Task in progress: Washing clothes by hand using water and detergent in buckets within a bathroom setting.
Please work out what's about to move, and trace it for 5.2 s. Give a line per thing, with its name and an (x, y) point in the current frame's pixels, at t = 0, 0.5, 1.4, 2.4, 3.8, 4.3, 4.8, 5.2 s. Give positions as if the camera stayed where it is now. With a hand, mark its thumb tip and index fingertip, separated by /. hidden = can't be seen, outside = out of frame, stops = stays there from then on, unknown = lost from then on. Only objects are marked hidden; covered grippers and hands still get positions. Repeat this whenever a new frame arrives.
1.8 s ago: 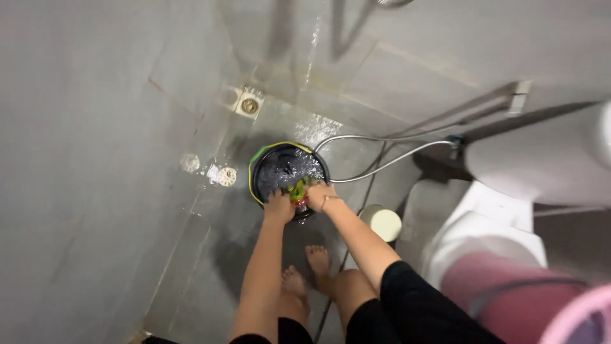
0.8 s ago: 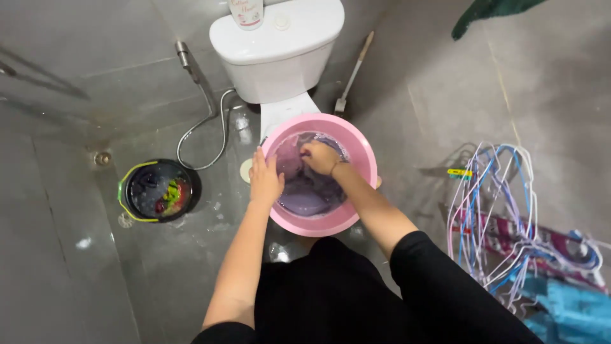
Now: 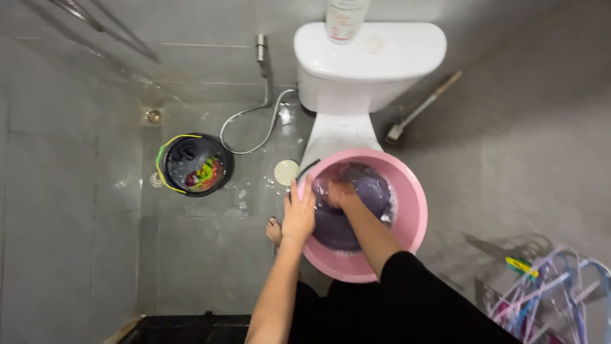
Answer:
pink garment: (325, 189) (351, 193) (336, 187) (340, 185) (427, 202) (342, 181) (396, 208) (352, 185)
left hand: (307, 207)/(309, 190) (312, 202)/(312, 187) (321, 200)/(320, 185) (323, 197)/(320, 189) (330, 196)/(327, 188) (328, 196)/(325, 188) (328, 201)/(325, 187) (324, 199)/(322, 187)
right hand: (322, 192)/(325, 181) (361, 207)/(369, 203) (344, 198)/(343, 190) (350, 198)/(352, 193) (486, 210)/(482, 190) (350, 190)/(350, 184) (432, 228)/(441, 222) (356, 194)/(364, 184)

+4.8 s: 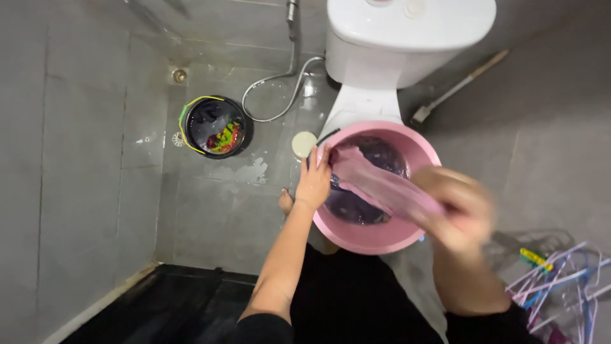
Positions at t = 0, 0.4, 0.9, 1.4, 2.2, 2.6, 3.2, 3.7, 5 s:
pink garment: (380, 186) (346, 161) (336, 157) (376, 169) (336, 168) (333, 161) (340, 172) (344, 162) (336, 155)
left hand: (326, 177)/(325, 163) (322, 175)/(322, 162) (322, 179)/(319, 165) (322, 178)/(321, 162) (324, 146)/(342, 151) (322, 148)/(327, 148) (321, 144)/(338, 145) (347, 154)/(346, 157) (329, 165)/(329, 169)
right hand: (415, 211)/(426, 206) (349, 170)/(359, 161) (333, 159)/(338, 162) (385, 196)/(396, 194) (312, 240)/(315, 233) (333, 156)/(337, 155) (327, 226)/(332, 215) (355, 170)/(360, 136) (337, 171)/(334, 161)

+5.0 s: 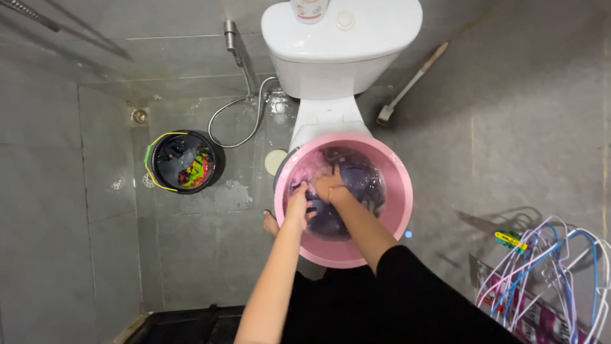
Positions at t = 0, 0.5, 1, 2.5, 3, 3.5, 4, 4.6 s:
pink garment: (310, 170) (307, 182) (305, 172) (321, 189) (315, 181) (324, 193) (313, 176) (310, 205)
left hand: (304, 182)/(306, 185) (305, 171)/(322, 179) (297, 170)/(318, 178) (302, 176)/(313, 175) (307, 186)/(309, 188) (296, 184)/(307, 186) (309, 197)/(305, 187) (293, 178)/(307, 180)
right hand: (314, 186)/(311, 176) (298, 220)/(304, 212) (313, 181)/(316, 150) (332, 196)/(323, 184) (316, 193)/(308, 180) (346, 198)/(342, 198) (315, 208)/(306, 185) (326, 227)/(316, 213)

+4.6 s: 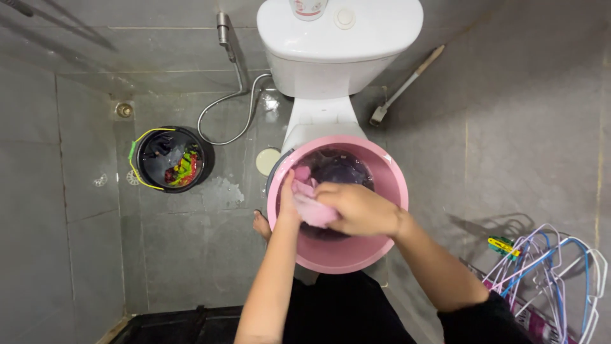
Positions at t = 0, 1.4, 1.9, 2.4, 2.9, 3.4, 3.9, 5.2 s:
pink garment: (310, 201) (336, 187) (334, 194) (341, 200) (310, 213) (157, 169) (164, 160) (164, 160)
purple bra: (344, 176) (344, 176) (344, 176) (344, 176) (344, 176) (344, 176) (316, 206) (326, 195)
left hand: (291, 170)/(305, 173) (317, 174)/(339, 175) (329, 180)/(326, 179) (359, 229)/(364, 221) (329, 238)/(326, 232) (196, 205)/(181, 184) (284, 206)/(284, 200) (328, 210)/(323, 204)
right hand: (328, 226)/(319, 211) (366, 161)/(336, 161) (345, 168)/(334, 173) (329, 199)/(312, 196) (299, 211)/(306, 214) (286, 172)/(281, 161) (335, 182)/(337, 173) (346, 179)/(342, 165)

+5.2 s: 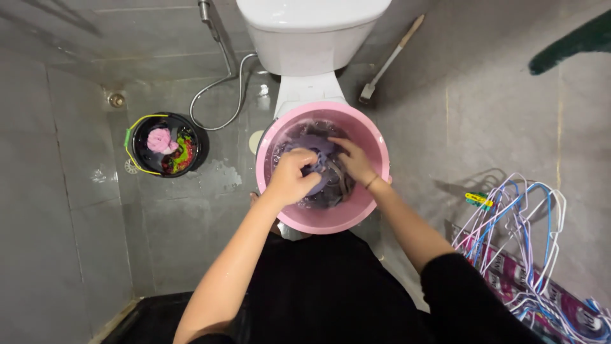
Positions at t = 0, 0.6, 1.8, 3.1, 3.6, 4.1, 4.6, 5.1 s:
purple bra: (313, 161) (322, 173) (295, 174) (312, 173) (311, 163) (320, 158) (317, 170) (326, 168)
left hand: (315, 174)/(311, 168) (320, 143)/(318, 142) (294, 170)/(320, 181) (292, 157)/(309, 165) (302, 151)/(310, 150) (313, 154)/(313, 149) (312, 159)/(320, 161) (300, 156)/(313, 168)
right hand: (336, 152)/(332, 140) (320, 163)/(327, 134) (308, 206)/(305, 190) (312, 193)/(319, 186) (308, 150)/(317, 150) (319, 167)/(330, 129) (307, 169)/(313, 165) (320, 146)/(326, 141)

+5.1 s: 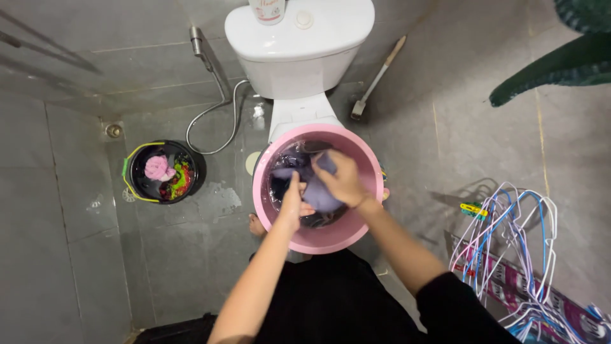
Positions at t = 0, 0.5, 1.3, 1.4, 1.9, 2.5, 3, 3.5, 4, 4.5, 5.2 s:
purple bra: (320, 186) (337, 183) (341, 175) (351, 173) (350, 168) (344, 182) (373, 173) (316, 167) (316, 176) (334, 163) (309, 187)
black garment: (282, 184) (290, 173) (300, 183) (292, 186) (297, 200) (314, 207) (288, 170) (279, 172) stops
left hand: (296, 175)/(309, 186) (298, 180)/(284, 161) (291, 188)/(285, 176) (279, 193)/(276, 185) (271, 203)/(263, 204) (284, 222)/(285, 221) (287, 195)/(289, 175) (299, 211)/(298, 197) (307, 203)/(299, 188) (302, 190)/(302, 168) (285, 170)/(310, 171)
right hand: (314, 166)/(318, 160) (357, 190)/(350, 177) (380, 142)/(383, 139) (397, 136)/(402, 137) (380, 136)/(385, 133) (352, 161)/(352, 156) (405, 178)/(393, 150) (306, 193)/(308, 169) (319, 175)/(321, 171) (343, 158)/(363, 127) (319, 181)/(314, 172)

